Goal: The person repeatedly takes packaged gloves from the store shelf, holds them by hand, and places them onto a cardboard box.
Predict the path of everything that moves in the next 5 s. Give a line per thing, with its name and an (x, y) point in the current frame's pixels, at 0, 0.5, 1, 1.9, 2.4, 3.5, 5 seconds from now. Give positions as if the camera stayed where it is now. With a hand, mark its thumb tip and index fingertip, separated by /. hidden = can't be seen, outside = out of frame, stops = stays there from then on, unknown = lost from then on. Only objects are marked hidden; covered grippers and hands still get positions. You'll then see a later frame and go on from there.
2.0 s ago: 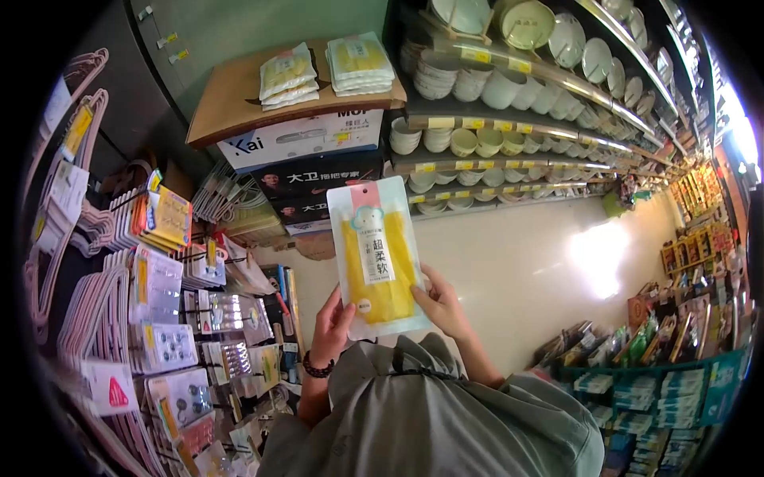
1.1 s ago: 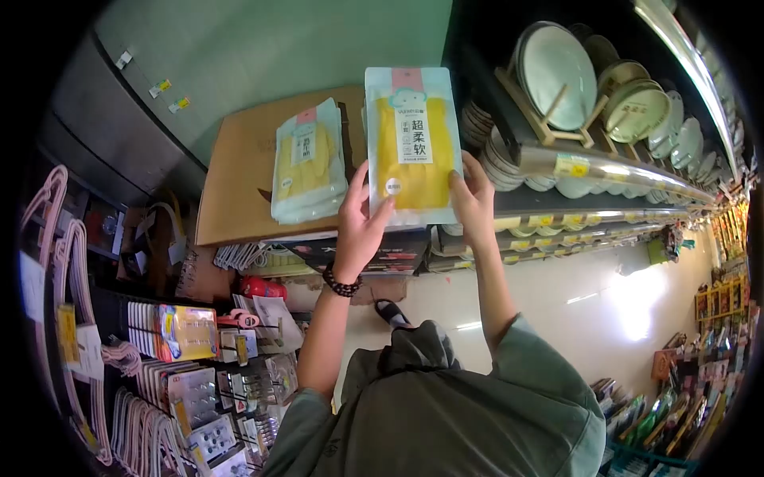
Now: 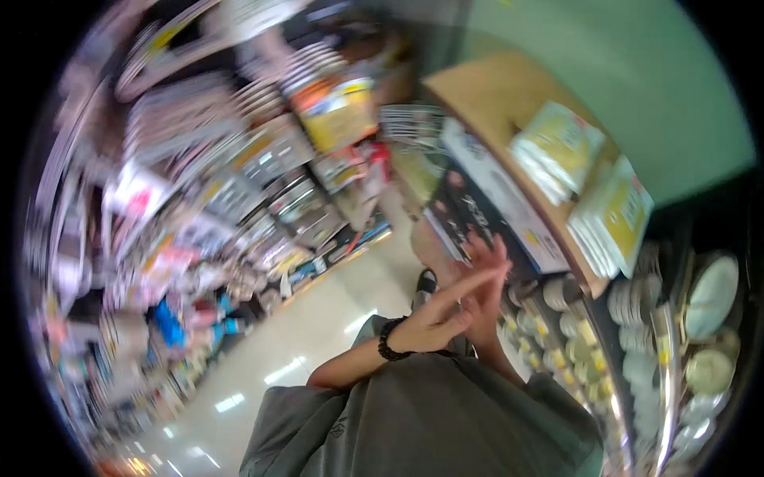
yellow glove pack with pink tab: hidden (127, 299) (127, 299) (127, 299) (138, 308) (228, 391) (596, 261)
left hand: (482, 322)/(500, 274) (277, 382)/(264, 367) (184, 429)/(173, 419) (140, 343)/(139, 336) (133, 326)/(127, 320) (204, 397)/(208, 391) (576, 238)/(586, 217)
right hand: (479, 291)/(496, 239) (255, 366)/(248, 367) (205, 417)/(204, 421) (126, 307)/(125, 296) (123, 306)/(123, 301) (233, 403)/(234, 392) (616, 306)/(620, 289)

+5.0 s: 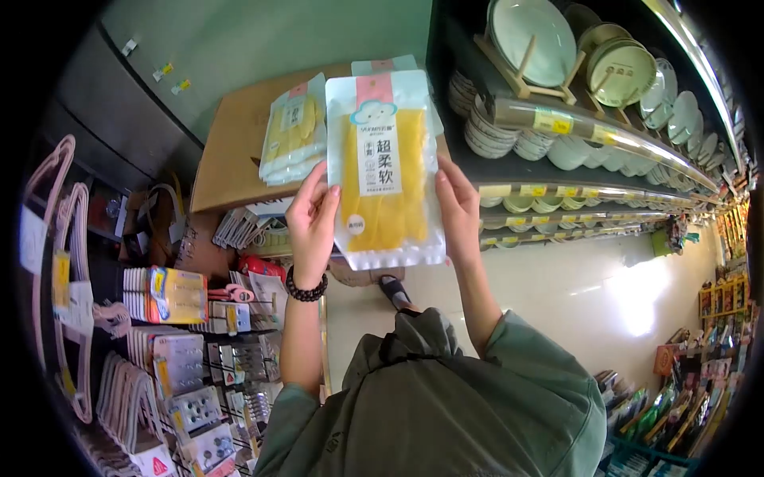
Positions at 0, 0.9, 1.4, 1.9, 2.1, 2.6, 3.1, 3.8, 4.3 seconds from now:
yellow glove pack with pink tab: (384, 171) (383, 100) (386, 100) (393, 107) (395, 104) (393, 103) (389, 102) (393, 103) (394, 95)
left hand: (335, 190)/(327, 166) (358, 94)/(351, 82) (370, 102)/(355, 82) (374, 107)/(365, 85) (377, 99)/(370, 77) (364, 111)/(366, 83) (361, 99)/(350, 86) (378, 113)/(355, 99) (365, 238)/(330, 202)
right hand: (437, 175)/(430, 157) (435, 102)/(433, 94) (430, 100)/(432, 88) (432, 125)/(442, 103) (424, 116)/(436, 92) (408, 94)/(416, 74) (417, 100)/(423, 76) (429, 107)/(434, 92) (399, 189)/(386, 171)

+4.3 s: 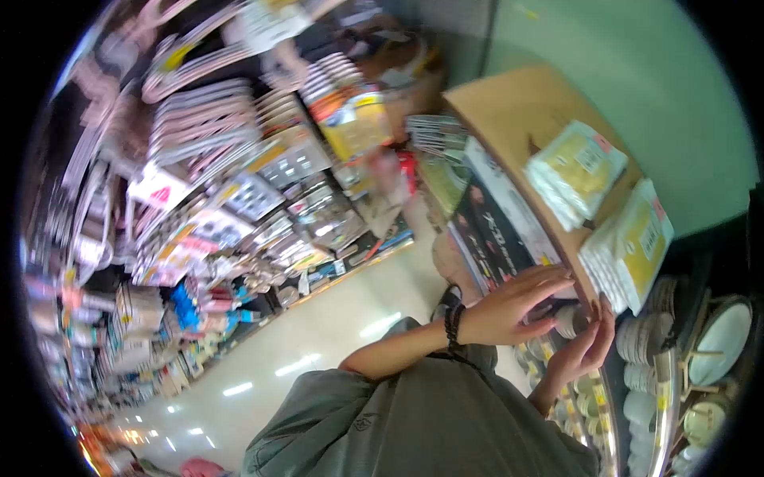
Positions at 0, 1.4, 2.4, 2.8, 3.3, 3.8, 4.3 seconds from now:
pale glove pack with yellow tab: hidden (117, 355) (116, 337) (111, 352) (105, 369) (115, 376) (161, 414)
left hand: (553, 324)/(574, 280) (215, 411)/(204, 408) (147, 342)/(143, 337) (148, 349)/(150, 344) (148, 377)/(151, 378) (162, 374)/(163, 371) (206, 381)/(208, 381)
right hand: (596, 324)/(604, 303) (169, 385)/(175, 393) (145, 315)/(147, 310) (142, 337)/(143, 333) (148, 360)/(151, 355) (171, 374)/(175, 363) (226, 401)/(228, 389)

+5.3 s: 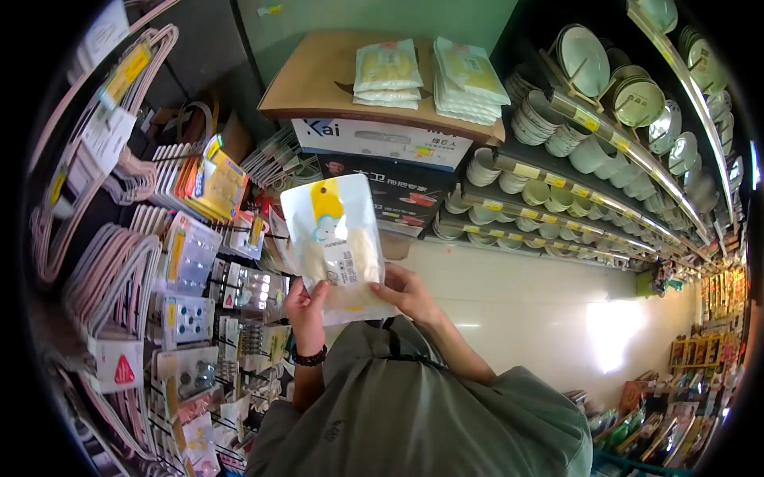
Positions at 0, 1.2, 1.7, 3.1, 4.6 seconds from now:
pale glove pack with yellow tab: (339, 249) (313, 70) (313, 66) (304, 78) (304, 78)
left hand: (324, 283)/(321, 274) (292, 80)/(290, 71) (312, 89)/(314, 76) (380, 437)/(372, 441) outside
right hand: (373, 286)/(367, 272) (347, 124)/(334, 112) (335, 143)/(326, 145) (338, 445)/(343, 448) outside

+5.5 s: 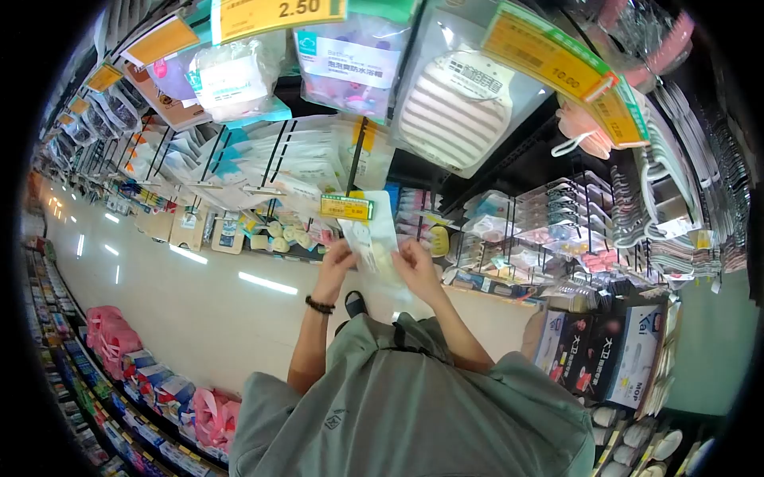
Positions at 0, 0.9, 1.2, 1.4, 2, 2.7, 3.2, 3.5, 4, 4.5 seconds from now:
pale glove pack with yellow tab: (372, 238) (558, 352) (585, 375) (603, 380) (660, 347) (677, 324) stops
left hand: (357, 256)/(357, 246) (525, 346)/(527, 338) (566, 368)/(567, 364) (589, 376)/(592, 370) (648, 345)/(654, 333) (675, 319)/(678, 312) (664, 331)/(667, 327) (627, 346)/(629, 338) (579, 390)/(575, 386) (523, 412)/(514, 409)
right hand: (393, 254)/(400, 256) (550, 356)/(542, 348) (557, 391)/(553, 382) (575, 392)/(572, 386) (644, 365)/(644, 361) (666, 343)/(666, 337) (650, 334)/(648, 330) (639, 328)/(635, 327) (590, 363)/(586, 367) (515, 387)/(513, 391)

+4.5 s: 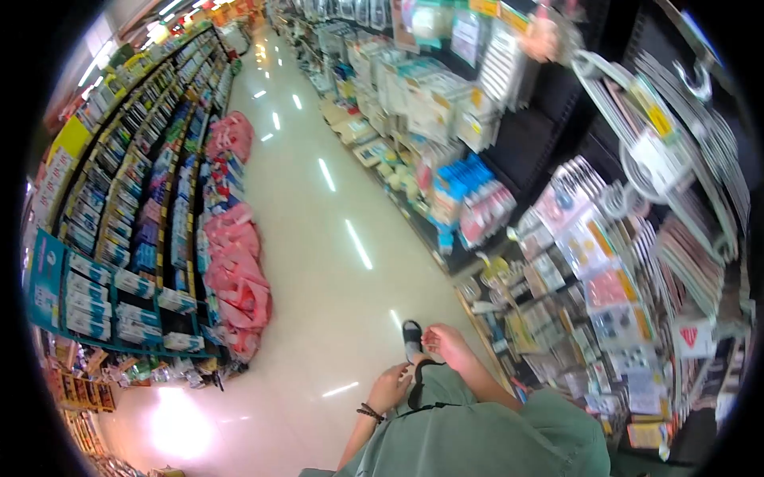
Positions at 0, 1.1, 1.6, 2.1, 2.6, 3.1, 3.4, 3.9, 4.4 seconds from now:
pale glove pack with yellow tab: (475, 129) (475, 129) (477, 134) (438, 139) (397, 209) (421, 312) (467, 351) (507, 435) outside
left hand: (411, 377)/(409, 365) (454, 133)/(458, 118) (457, 130)/(459, 117) (419, 138)/(424, 138) (381, 187)/(387, 192) (426, 282)/(429, 291) (470, 318)/(475, 329) (505, 400)/(525, 411) outside
right hand: (433, 327)/(428, 332) (475, 138)/(482, 137) (475, 129)/(475, 131) (441, 132)/(442, 134) (384, 217)/(395, 219) (387, 309)/(398, 319) (427, 346)/(437, 353) (472, 436)/(479, 440) outside

